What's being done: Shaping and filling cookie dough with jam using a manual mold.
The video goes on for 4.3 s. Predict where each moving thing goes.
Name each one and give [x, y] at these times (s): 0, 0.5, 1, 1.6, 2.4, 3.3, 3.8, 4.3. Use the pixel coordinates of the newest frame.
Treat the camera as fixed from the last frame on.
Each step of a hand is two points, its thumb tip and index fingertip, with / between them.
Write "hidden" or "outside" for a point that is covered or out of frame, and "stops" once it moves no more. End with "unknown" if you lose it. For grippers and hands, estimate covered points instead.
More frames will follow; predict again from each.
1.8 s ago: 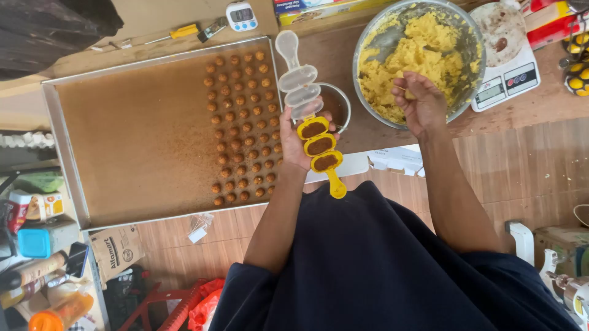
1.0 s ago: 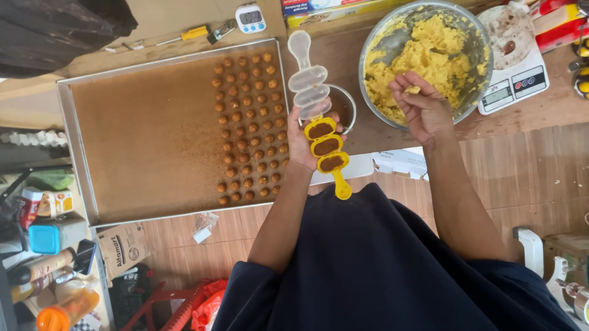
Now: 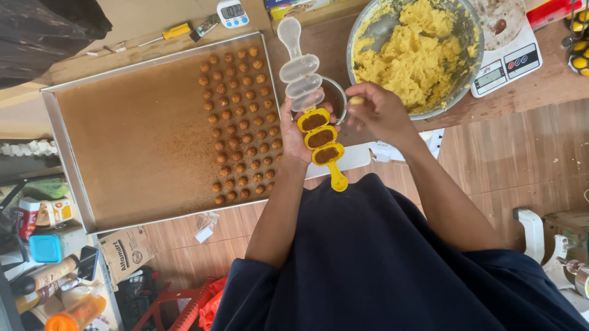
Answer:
yellow three-cavity mold with clear lid: [312, 111] [312, 113] [313, 115] [313, 117] [295, 117] [288, 118] [271, 129] [270, 127]
large steel bowl of yellow dough: [415, 53] [415, 53] [415, 53] [415, 53] [415, 53] [415, 53] [418, 49] [402, 55]
small dough ball: [356, 100] [320, 114] [329, 116] [317, 124] [295, 125] [288, 127] [272, 137] [272, 135]
left hand: [285, 97]/[321, 93] [288, 98]/[320, 92] [287, 100]/[320, 94] [289, 102]/[321, 96] [268, 106]/[302, 97] [259, 110]/[292, 99] [243, 122]/[274, 109] [243, 120]/[274, 108]
right hand: [350, 107]/[348, 95] [317, 122]/[316, 104] [333, 116]/[326, 110] [310, 136]/[310, 113] [392, 50]/[404, 33] [443, 47]/[440, 42] [488, 31]/[482, 36] [470, 38]/[464, 50]

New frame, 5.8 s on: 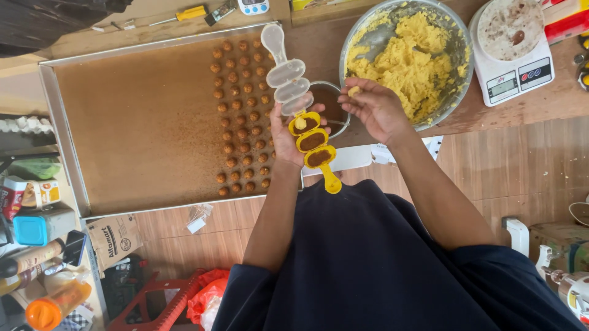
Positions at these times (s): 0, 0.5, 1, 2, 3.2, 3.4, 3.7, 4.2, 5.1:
small dough ball: [353, 91] [349, 101] [343, 112] [307, 142] [305, 139] [307, 139] stops
small dough ball: hidden hidden hidden hidden [433, 68] [435, 68] [422, 76] [425, 79] [430, 86]
right hand: [360, 86]/[350, 85] [343, 102]/[338, 98] [352, 97]/[333, 97] [307, 151]/[307, 132] [433, 68]/[433, 63] [443, 62]/[433, 56] [419, 74]/[419, 70] [402, 90]/[396, 82] [431, 76]/[433, 84]

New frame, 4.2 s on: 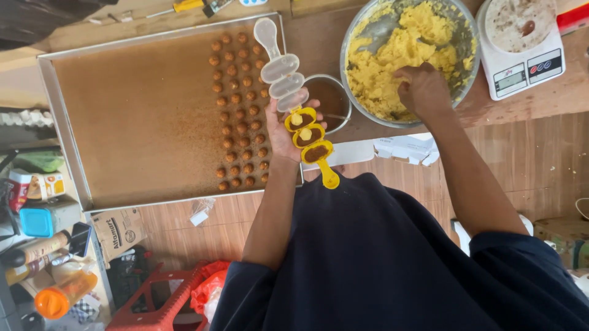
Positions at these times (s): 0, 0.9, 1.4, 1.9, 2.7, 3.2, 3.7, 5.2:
small dough ball: [427, 72] [432, 79] [420, 85] [421, 87] [423, 90] [407, 81] [404, 81] [310, 148]
right hand: [404, 84]/[398, 75] [434, 69]/[435, 77] [427, 56]/[413, 69] [386, 101]/[396, 94] [433, 75]/[425, 81] [413, 73]/[405, 69] [417, 70]/[406, 70] [314, 156]/[309, 149]

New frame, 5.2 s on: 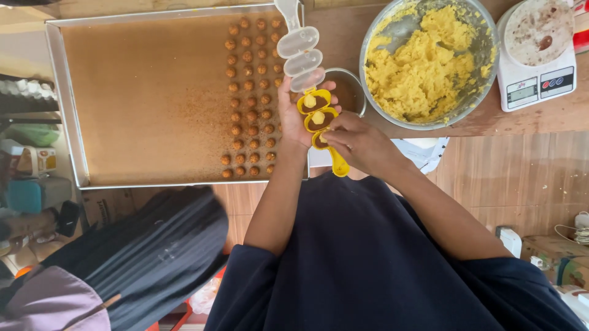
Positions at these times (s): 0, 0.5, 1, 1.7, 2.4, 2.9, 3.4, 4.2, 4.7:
yellow three-cavity mold with clear lid: [311, 93] [310, 93] [315, 92] [315, 92] [310, 122] [274, 117] [252, 106] [205, 106] [213, 109]
small dough ball: [310, 101] [308, 101] [313, 100] [313, 100] [296, 102] [260, 97] hidden hidden hidden
small dough ball: [318, 118] [316, 118] [321, 117] [322, 118] [306, 118] [269, 113] hidden hidden hidden
small dough ball: [324, 138] [322, 138] [327, 136] [333, 133] [317, 136] [280, 131] hidden hidden hidden
left hand: [284, 76]/[320, 72] [281, 77]/[317, 73] [287, 77]/[323, 72] [287, 76]/[324, 71] [283, 95]/[302, 70] [256, 91]/[266, 68] [240, 87]/[248, 67] [202, 89]/[204, 71] [208, 93]/[208, 72]
right hand: [327, 146]/[324, 139] [466, 68]/[451, 76] [357, 116]/[362, 106] [334, 138]/[340, 130] [423, 55]/[416, 50] [391, 76]/[401, 60] [277, 101]/[282, 87] [306, 103]/[315, 90] [223, 144]/[230, 144]

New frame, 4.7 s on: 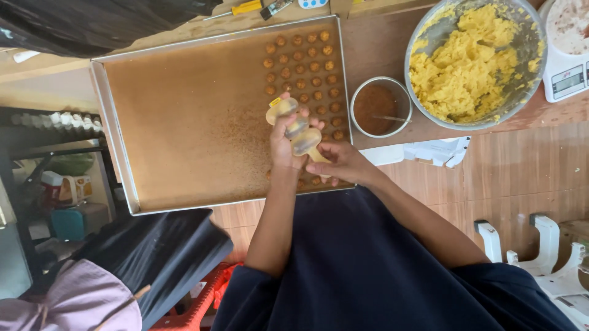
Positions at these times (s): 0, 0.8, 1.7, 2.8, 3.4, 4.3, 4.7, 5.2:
yellow three-cavity mold with clear lid: [295, 130] [311, 131] [304, 130] [305, 131] [313, 119] [322, 113] [312, 133] [311, 134]
left hand: [291, 115]/[288, 93] [300, 113]/[299, 98] [241, 126]/[270, 95] [249, 120]/[278, 92] [251, 123]/[279, 97] [258, 120]/[285, 96] stops
right hand: [309, 164]/[311, 163] [316, 152]/[316, 156] [319, 155]/[324, 148] [329, 153]/[326, 152] [328, 147]/[335, 141] [330, 144]/[329, 139] [324, 150]/[331, 151] [332, 152]/[328, 154]

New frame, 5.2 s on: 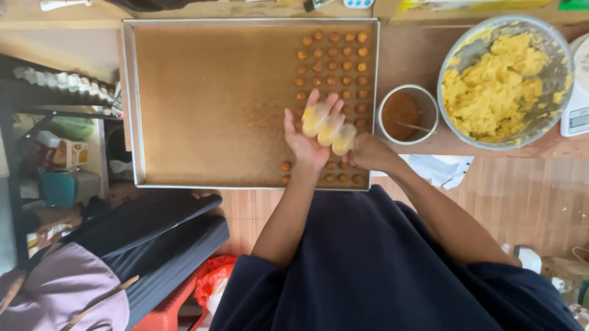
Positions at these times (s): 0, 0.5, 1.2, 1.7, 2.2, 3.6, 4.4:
yellow three-cavity mold with clear lid: [331, 131] [337, 121] [324, 121] [328, 121] [326, 122] [318, 126] [292, 133]
small dough ball: hidden hidden hidden hidden hidden [316, 119] [287, 124]
small dough ball: hidden hidden hidden hidden hidden [318, 137] [290, 143]
small dough ball: hidden hidden hidden hidden hidden [324, 154] [297, 158]
left hand: [285, 111]/[317, 90] [285, 111]/[317, 90] [286, 111]/[321, 99] [295, 111]/[320, 98] [296, 110]/[316, 93] [284, 107]/[321, 105] [259, 113]/[294, 107]
right hand: [350, 152]/[346, 154] [349, 153]/[351, 156] [333, 154]/[347, 130] [328, 150]/[340, 100] [331, 144]/[337, 92] [337, 98]/[336, 74] [283, 127]/[297, 125]

